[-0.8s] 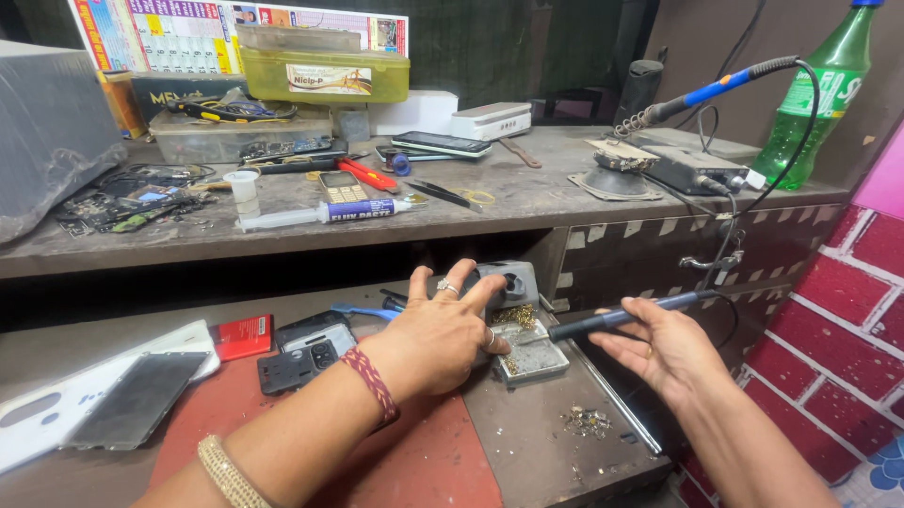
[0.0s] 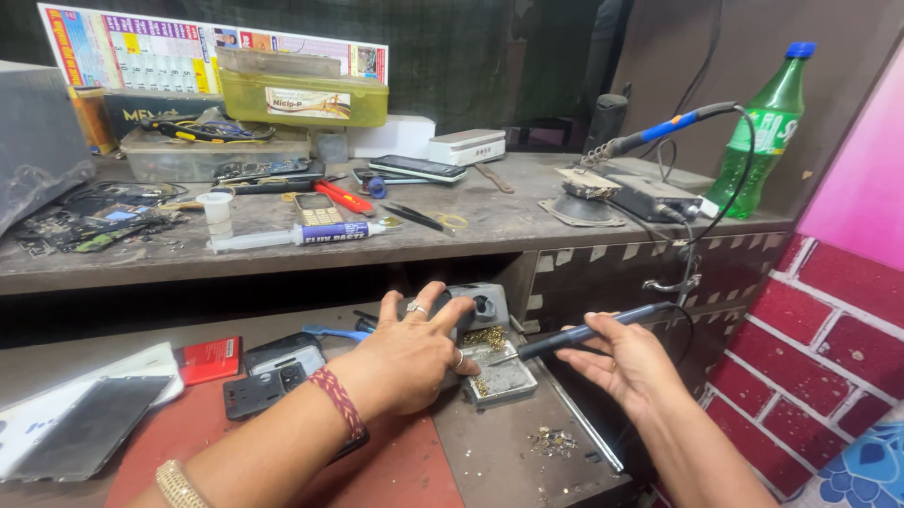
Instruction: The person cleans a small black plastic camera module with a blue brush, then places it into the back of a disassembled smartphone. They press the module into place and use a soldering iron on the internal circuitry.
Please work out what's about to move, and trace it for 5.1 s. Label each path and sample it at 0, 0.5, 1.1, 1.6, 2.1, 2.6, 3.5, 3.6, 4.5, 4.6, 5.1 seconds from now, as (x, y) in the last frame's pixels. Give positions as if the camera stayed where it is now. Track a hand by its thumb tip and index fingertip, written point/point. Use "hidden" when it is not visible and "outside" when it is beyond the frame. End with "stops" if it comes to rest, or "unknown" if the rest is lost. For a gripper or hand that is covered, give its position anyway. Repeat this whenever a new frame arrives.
grey-blue soldering iron with black grip: (582, 333) (590, 333) (616, 314) (583, 304) (570, 317) (567, 313) (463, 291) (443, 293) (411, 301) stops
left hand: (430, 374)/(478, 377) (428, 372)/(474, 375) (424, 374)/(478, 370) (427, 348)/(475, 333) (413, 345)/(472, 317) (406, 344)/(468, 322) (321, 382)/(346, 351) (314, 397)/(344, 362) (316, 415)/(339, 380) (312, 418)/(338, 382) (311, 423)/(336, 384)
right hand: (594, 317)/(593, 322) (598, 315)/(597, 319) (631, 295)/(627, 303) (598, 287)/(590, 289) (573, 309)/(565, 305) (575, 299)/(565, 303) (445, 294)/(446, 281) (434, 298)/(433, 292) (402, 300)/(403, 295) stops

